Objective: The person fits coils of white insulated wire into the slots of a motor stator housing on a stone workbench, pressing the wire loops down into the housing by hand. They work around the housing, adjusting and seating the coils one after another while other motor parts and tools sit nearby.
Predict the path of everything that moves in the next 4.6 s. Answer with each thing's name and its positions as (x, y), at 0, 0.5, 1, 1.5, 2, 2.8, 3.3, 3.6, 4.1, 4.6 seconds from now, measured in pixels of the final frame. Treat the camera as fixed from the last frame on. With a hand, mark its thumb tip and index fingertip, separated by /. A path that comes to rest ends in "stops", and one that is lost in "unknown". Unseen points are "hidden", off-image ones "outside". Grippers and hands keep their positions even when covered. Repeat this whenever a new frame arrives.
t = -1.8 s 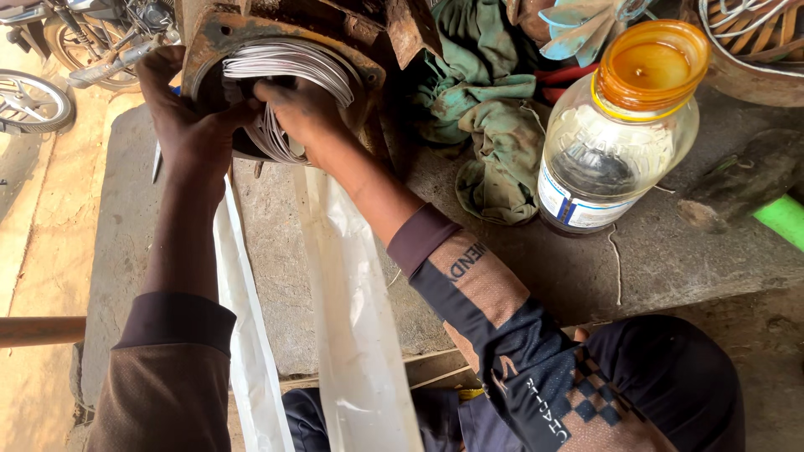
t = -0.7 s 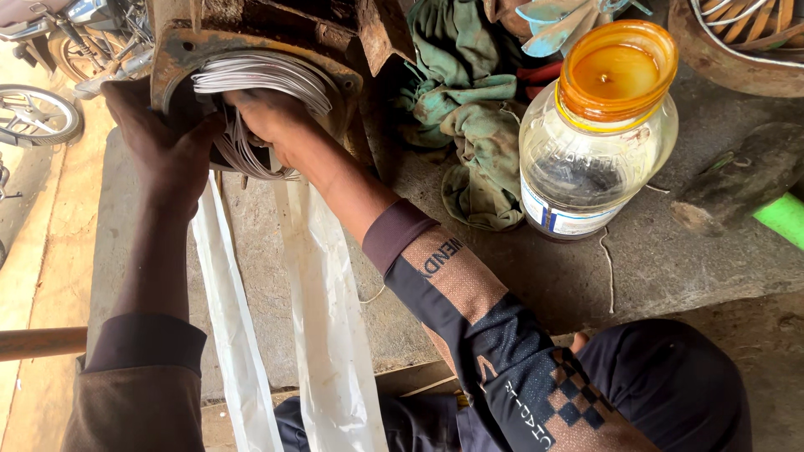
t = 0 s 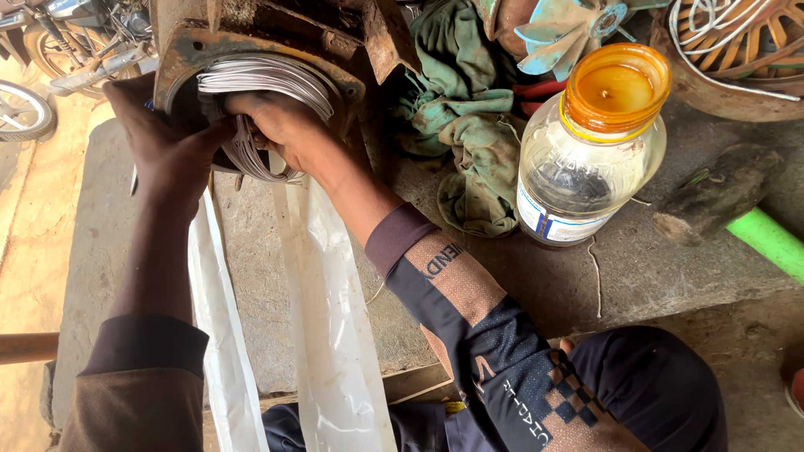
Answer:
coil of white insulated wire: (245, 136) (255, 152) (255, 150) (260, 149) (264, 144) (279, 141) (269, 145) (273, 144) (271, 134) (255, 144)
left hand: (239, 134)/(149, 82) (234, 146)/(183, 112) (239, 146)/(182, 106) (249, 146)/(184, 101) (243, 138)/(231, 109) (262, 129)/(188, 94) (247, 126)/(185, 94) (248, 123)/(185, 94) (245, 130)/(177, 93) (238, 130)/(219, 113)
right hand: (222, 103)/(222, 113) (241, 70)/(241, 81) (232, 100)/(235, 112) (241, 113)/(243, 123) (233, 119)/(246, 102) (261, 105)/(257, 108) (257, 112)/(254, 110) (260, 111)/(276, 112) (264, 87)/(268, 74) (259, 99)/(256, 103)

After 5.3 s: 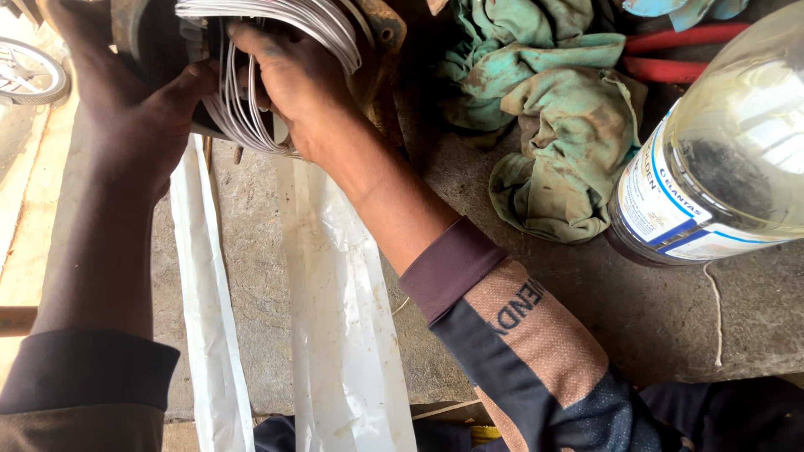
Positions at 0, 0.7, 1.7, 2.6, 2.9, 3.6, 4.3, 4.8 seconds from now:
left hand: (210, 96)/outside (198, 92)/(110, 9) (202, 67)/(133, 33) (201, 76)/(117, 27) (199, 77)/(101, 18) (203, 81)/outside (211, 74)/outside (201, 69)/(124, 9)
right hand: (236, 29)/(237, 38) (237, 39)/(232, 41) (235, 39)/(234, 51) (230, 39)/(230, 56) (226, 38)/(224, 52) (228, 51)/(222, 53) (239, 51)/(247, 55) (237, 52)/(243, 50)

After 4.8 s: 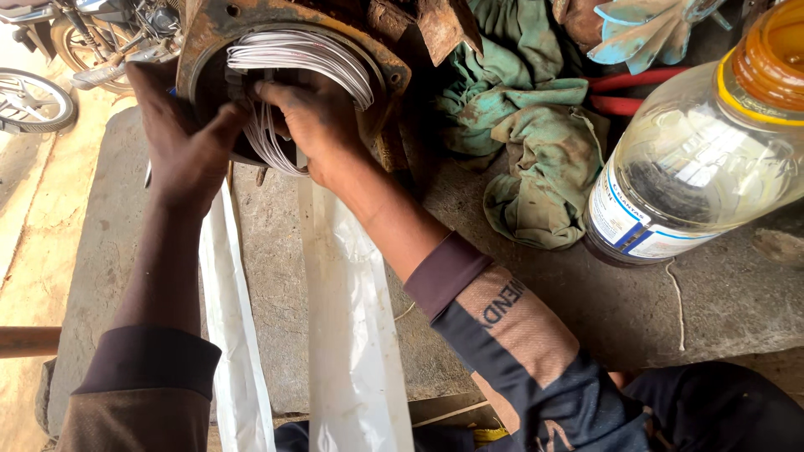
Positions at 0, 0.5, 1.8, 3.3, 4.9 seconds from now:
coil of white insulated wire: (264, 121) (268, 120) (259, 124) (267, 126) (279, 139)
left hand: (240, 107)/(179, 60) (250, 104)/(181, 56) (238, 119)/(156, 44) (247, 111)/(157, 74) unknown
right hand: (266, 91)/(269, 89) (267, 87)/(266, 86) (261, 92)/(257, 104) (257, 87)/(270, 103) (287, 82)/(290, 96)

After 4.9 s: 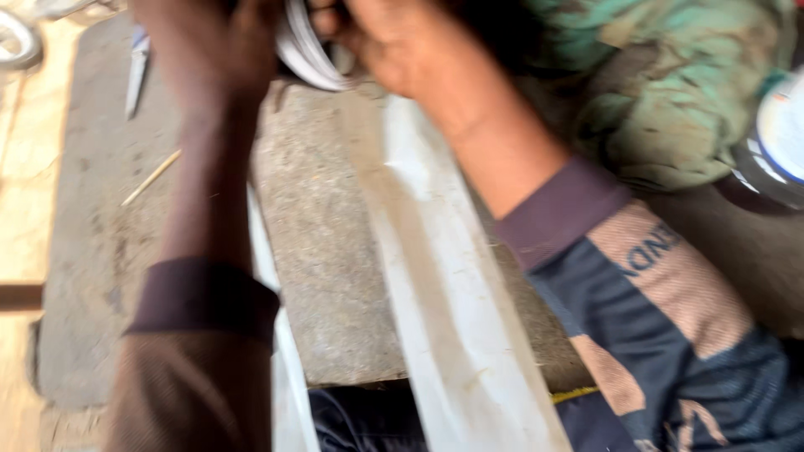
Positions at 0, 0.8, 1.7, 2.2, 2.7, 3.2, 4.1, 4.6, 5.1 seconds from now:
coil of white insulated wire: (301, 44) (267, 19) (291, 18) (285, 22) (295, 25) (295, 30) (281, 24) (275, 25) (296, 18)

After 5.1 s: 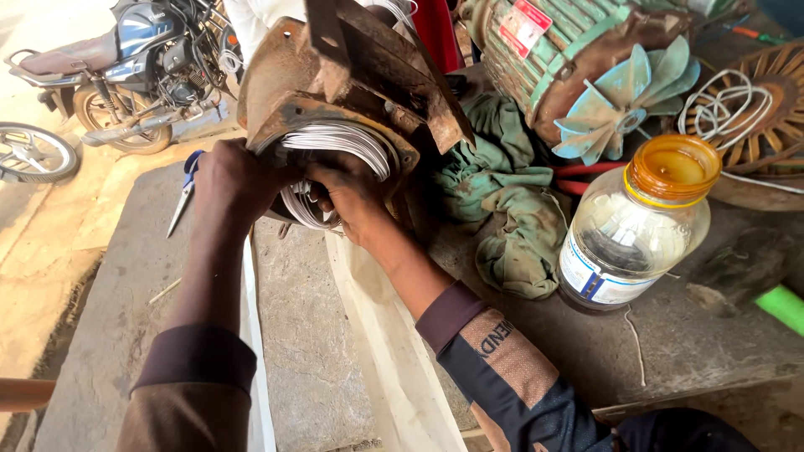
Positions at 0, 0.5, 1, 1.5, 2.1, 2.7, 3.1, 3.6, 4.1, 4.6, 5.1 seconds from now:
coil of white insulated wire: (297, 188) (301, 190) (304, 191) (298, 190) (291, 191) (281, 191) (278, 193) (269, 199) (277, 192) (265, 199) (264, 200)
left hand: (301, 174)/(263, 167) (304, 172)/(271, 170) (303, 181)/(276, 171) (293, 173)/(274, 153) (288, 177)/(274, 158) (276, 182)/(272, 168) (276, 181)/(272, 168) (269, 187)/(271, 175) (278, 178)/(276, 167) (263, 188)/(265, 172) (264, 189)/(266, 174)
right hand: (305, 165)/(304, 168) (311, 162)/(309, 166) (306, 163)/(307, 167) (303, 164)/(303, 171) (296, 165)/(287, 167) (289, 168)/(282, 165) (288, 170)/(282, 164) (278, 179)/(273, 174) (286, 172)/(282, 167) (269, 183)/(265, 179) (269, 181)/(266, 177)

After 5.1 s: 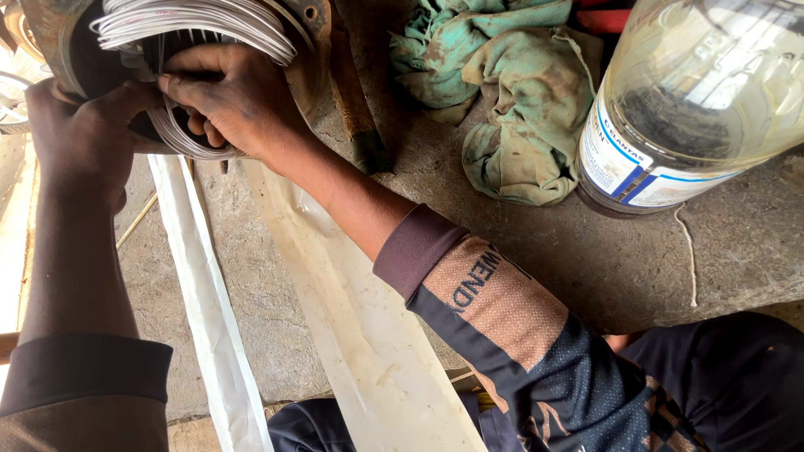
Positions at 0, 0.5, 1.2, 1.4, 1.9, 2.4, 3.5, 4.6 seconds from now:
coil of white insulated wire: (170, 110) (168, 110) (171, 110) (170, 110) (171, 111) (174, 110) (179, 96) (178, 93)
left hand: (148, 95)/(148, 71) (151, 95)/(149, 71) (146, 91)/(148, 74) (150, 92)/(149, 73) (148, 90)/(150, 67) (151, 93)/(149, 68) (162, 78)/(154, 63) (152, 66)/(158, 48)
right hand: (162, 82)/(164, 77) (164, 84)/(164, 77) (166, 82)/(169, 75) (169, 84)/(169, 74) (169, 83)/(170, 73) (174, 82)/(173, 73) (166, 65)/(179, 56) (183, 83)/(175, 69)

